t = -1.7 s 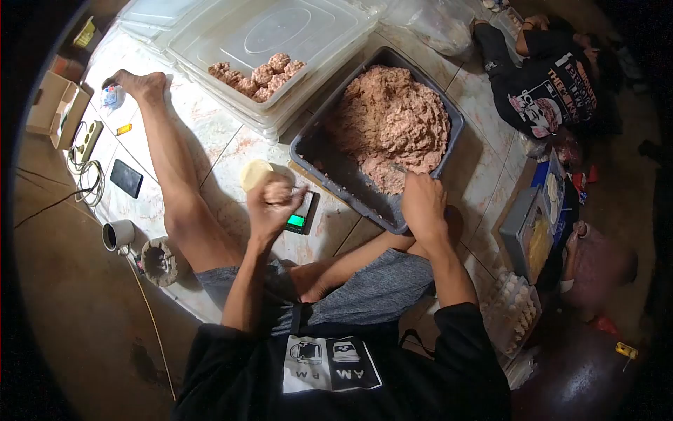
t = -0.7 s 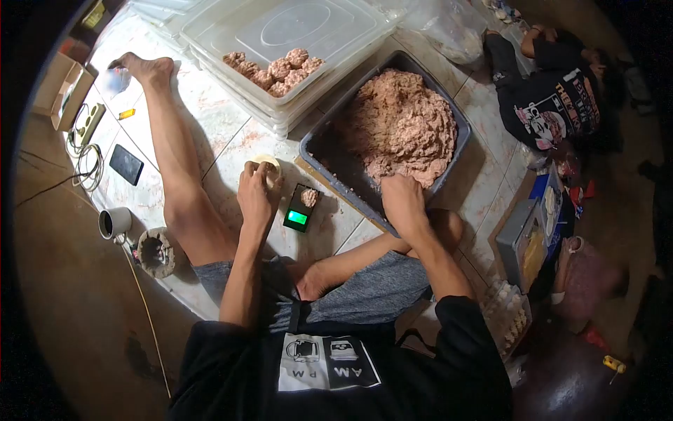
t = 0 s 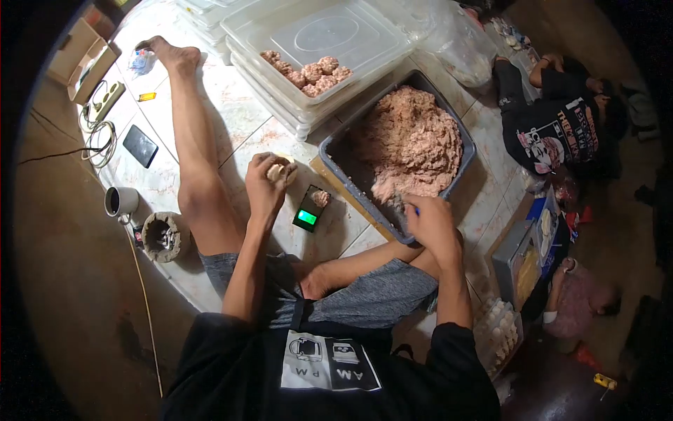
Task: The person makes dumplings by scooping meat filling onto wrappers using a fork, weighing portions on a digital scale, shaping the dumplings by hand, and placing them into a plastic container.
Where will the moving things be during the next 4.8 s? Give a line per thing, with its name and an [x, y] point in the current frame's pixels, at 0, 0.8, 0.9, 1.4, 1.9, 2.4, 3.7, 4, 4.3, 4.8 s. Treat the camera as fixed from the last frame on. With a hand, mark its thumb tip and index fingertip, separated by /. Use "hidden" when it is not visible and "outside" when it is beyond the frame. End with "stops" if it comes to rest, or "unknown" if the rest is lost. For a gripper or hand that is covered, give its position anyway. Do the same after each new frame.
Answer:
metal fork with blue handle: [406, 205] [374, 198] [364, 195] [367, 206] [385, 193] [350, 217] [337, 198] [367, 166] [360, 160] [328, 192]
dumpling wrapper with meat filling: [279, 171] [314, 180] [321, 183] [309, 177] [315, 183] [326, 188] [315, 184] [292, 173] [287, 174] [311, 179]
left hand: [288, 166]/[283, 160] [315, 164]/[327, 170] [296, 156]/[329, 168] [265, 151]/[314, 150] [268, 153]/[324, 157] [266, 149]/[341, 156] [277, 159]/[315, 161] [266, 153]/[300, 152] [261, 156]/[295, 153] [273, 156]/[314, 158]
right hand: [412, 207]/[407, 197] [384, 214]/[383, 207] [375, 213]/[375, 206] [372, 213]/[374, 207] [389, 205]/[389, 199] [367, 227]/[366, 224] [342, 209]/[345, 208] [377, 169]/[376, 167] [367, 163]/[368, 162] [340, 203]/[342, 199]

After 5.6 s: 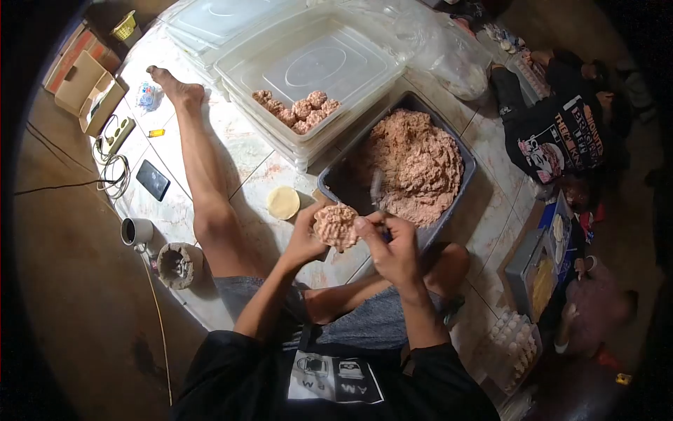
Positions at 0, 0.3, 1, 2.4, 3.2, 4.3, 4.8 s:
metal fork with blue handle: [377, 198] [369, 236] [362, 232] [362, 237] [341, 241] [391, 213] [391, 213]
open-topped meat dumpling: [324, 227] [324, 227] [324, 227] [324, 227] [324, 227] [324, 227] [383, 169]
dumpling wrapper with meat filling: [335, 225] [340, 226] [322, 215] [341, 224] [338, 225] [286, 200] [282, 213]
left hand: [344, 227]/[343, 210] [347, 234]/[341, 217] [351, 235]/[334, 197] [341, 225]/[336, 215] [342, 234]/[335, 222] [310, 196]/[300, 205] [300, 208]/[289, 206]
right hand: [358, 221]/[359, 230] [362, 245]/[357, 244] [373, 245]/[371, 239] [369, 246]/[369, 246] [359, 245]/[362, 250] [337, 234]/[332, 217] [350, 160]/[344, 141]

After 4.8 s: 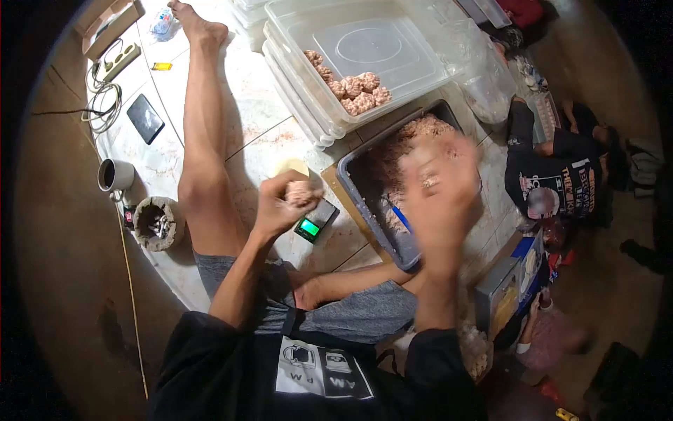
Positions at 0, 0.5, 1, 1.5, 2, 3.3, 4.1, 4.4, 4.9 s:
metal fork with blue handle: [397, 213] [397, 213] [397, 213] [397, 213] [397, 213] [388, 196] hidden hidden [382, 225]
open-topped meat dumpling: [429, 181] [321, 48] [353, 64] stops
dumpling wrapper with meat filling: [300, 193] [327, 208] [323, 214] [328, 206] [366, 57] [340, 67] stops
dumpling wrapper with meat filling: hidden hidden hidden [291, 174] [272, 164] [314, 185] [323, 187] [315, 178] [343, 190]
left hand: [322, 192]/[310, 187] [323, 222]/[334, 204] [329, 217]/[325, 193] [294, 184]/[296, 177] [253, 144]/[276, 147] [325, 174]/[329, 159] [334, 178]/[339, 161] [313, 162]/[323, 156] [364, 202]/[362, 185]
right hand: [407, 164]/[409, 144] [318, 46]/[342, 63] [409, 149]/[414, 126] [322, 221]/[322, 206] [354, 60]/[363, 46] [394, 207]/[395, 205] [379, 173]/[380, 178] [386, 180]/[388, 182] [374, 219]/[372, 218]

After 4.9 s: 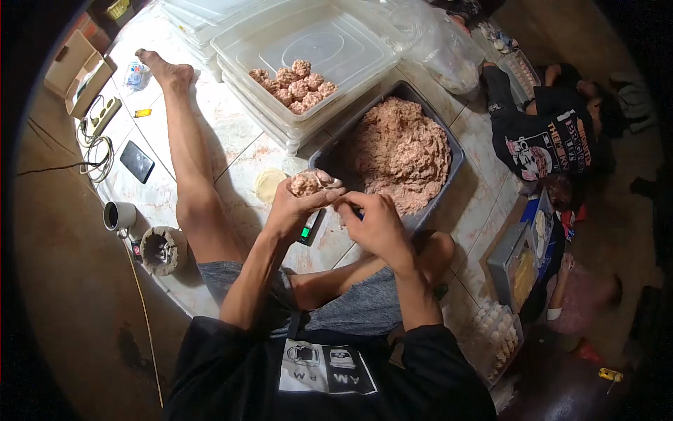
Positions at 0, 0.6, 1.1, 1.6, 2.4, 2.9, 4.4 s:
metal fork with blue handle: [353, 209] hidden hidden [317, 183] [339, 165] [349, 157] [340, 221]
dumpling wrapper with meat filling: [308, 184] [279, 186] [278, 186] [280, 181] [275, 186] [268, 187] [299, 201]
left hand: [328, 190]/[327, 176] [269, 169]/[278, 167] [269, 169]/[275, 166] [250, 164]/[286, 158] [253, 170]/[284, 165] [249, 168]/[278, 162] [271, 164]/[315, 183]
right hand: [342, 204]/[342, 205] [351, 169]/[353, 172] [354, 179]/[357, 177] [329, 194]/[328, 195] [354, 169]/[359, 166] [358, 168]/[360, 174] [344, 221]/[353, 225]

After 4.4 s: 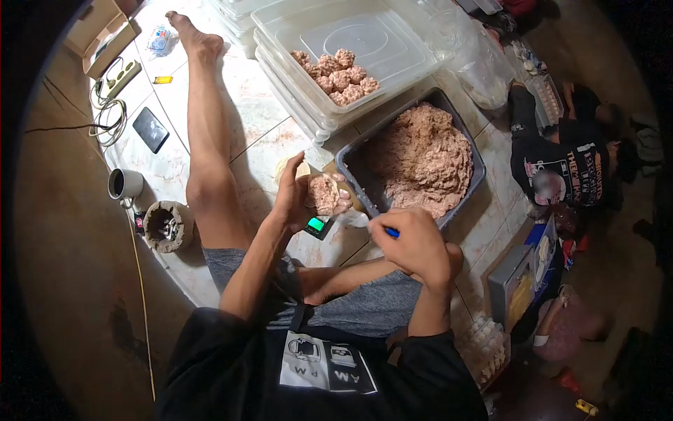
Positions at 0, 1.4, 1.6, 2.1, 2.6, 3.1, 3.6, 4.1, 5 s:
metal fork with blue handle: [370, 224] [373, 217] [388, 192] [393, 163] [373, 205] [398, 189] [367, 205] [373, 213] [383, 219]
dumpling wrapper with meat filling: [324, 195] [336, 215] [334, 212] [335, 191] [326, 188] [314, 185] [330, 196] stops
left hand: [300, 152]/[342, 179] [327, 166]/[356, 209] [326, 163]/[365, 188] [344, 203]/[343, 191] [338, 199]/[335, 185] [340, 197]/[329, 182] [355, 204]/[339, 193] [356, 212]/[341, 174] [357, 210]/[339, 197]
right hand: [372, 224]/[378, 228] [380, 218]/[384, 219] [379, 199]/[383, 204] [394, 178]/[397, 181] [381, 208]/[383, 213] [406, 201]/[403, 200] [379, 215]/[376, 208] [380, 224]/[379, 212] [386, 232]/[387, 233]

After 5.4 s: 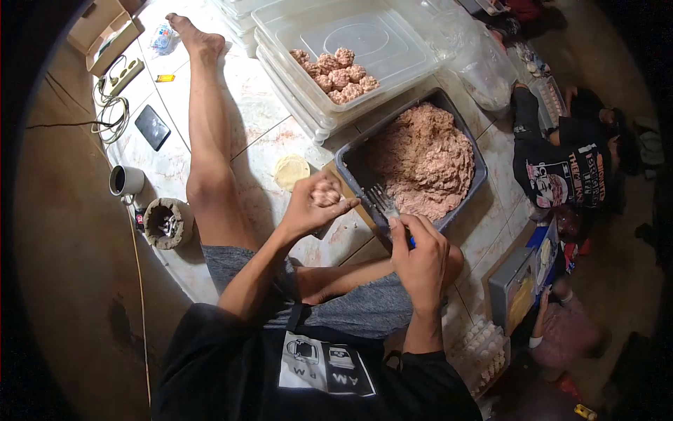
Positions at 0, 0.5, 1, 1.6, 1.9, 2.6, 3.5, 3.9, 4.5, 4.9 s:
metal fork with blue handle: [391, 214] [382, 206] [358, 223] [360, 220] [382, 219] [357, 223] [428, 214] [396, 197] stops
dumpling wrapper with meat filling: [325, 193] [340, 200] [342, 208] [342, 205] [335, 198] [342, 206] [267, 171] [291, 177] [332, 204] [325, 207]
left hand: [356, 205]/[338, 200] [351, 216]/[347, 204] [351, 208]/[344, 203] [355, 214]/[349, 204] [360, 216]/[351, 205] [354, 214]/[355, 198] [301, 162]/[289, 181] [324, 184]/[314, 179] [330, 218]/[333, 200] [308, 182]/[299, 171]
right hand: [392, 222]/[394, 225] [390, 215]/[391, 224] [371, 225]/[376, 234] [371, 224]/[375, 228] [391, 225]/[392, 232] [365, 224]/[369, 232] [430, 232]/[431, 214] [407, 197]/[405, 191] [395, 197]/[393, 197] [397, 211]/[396, 209]

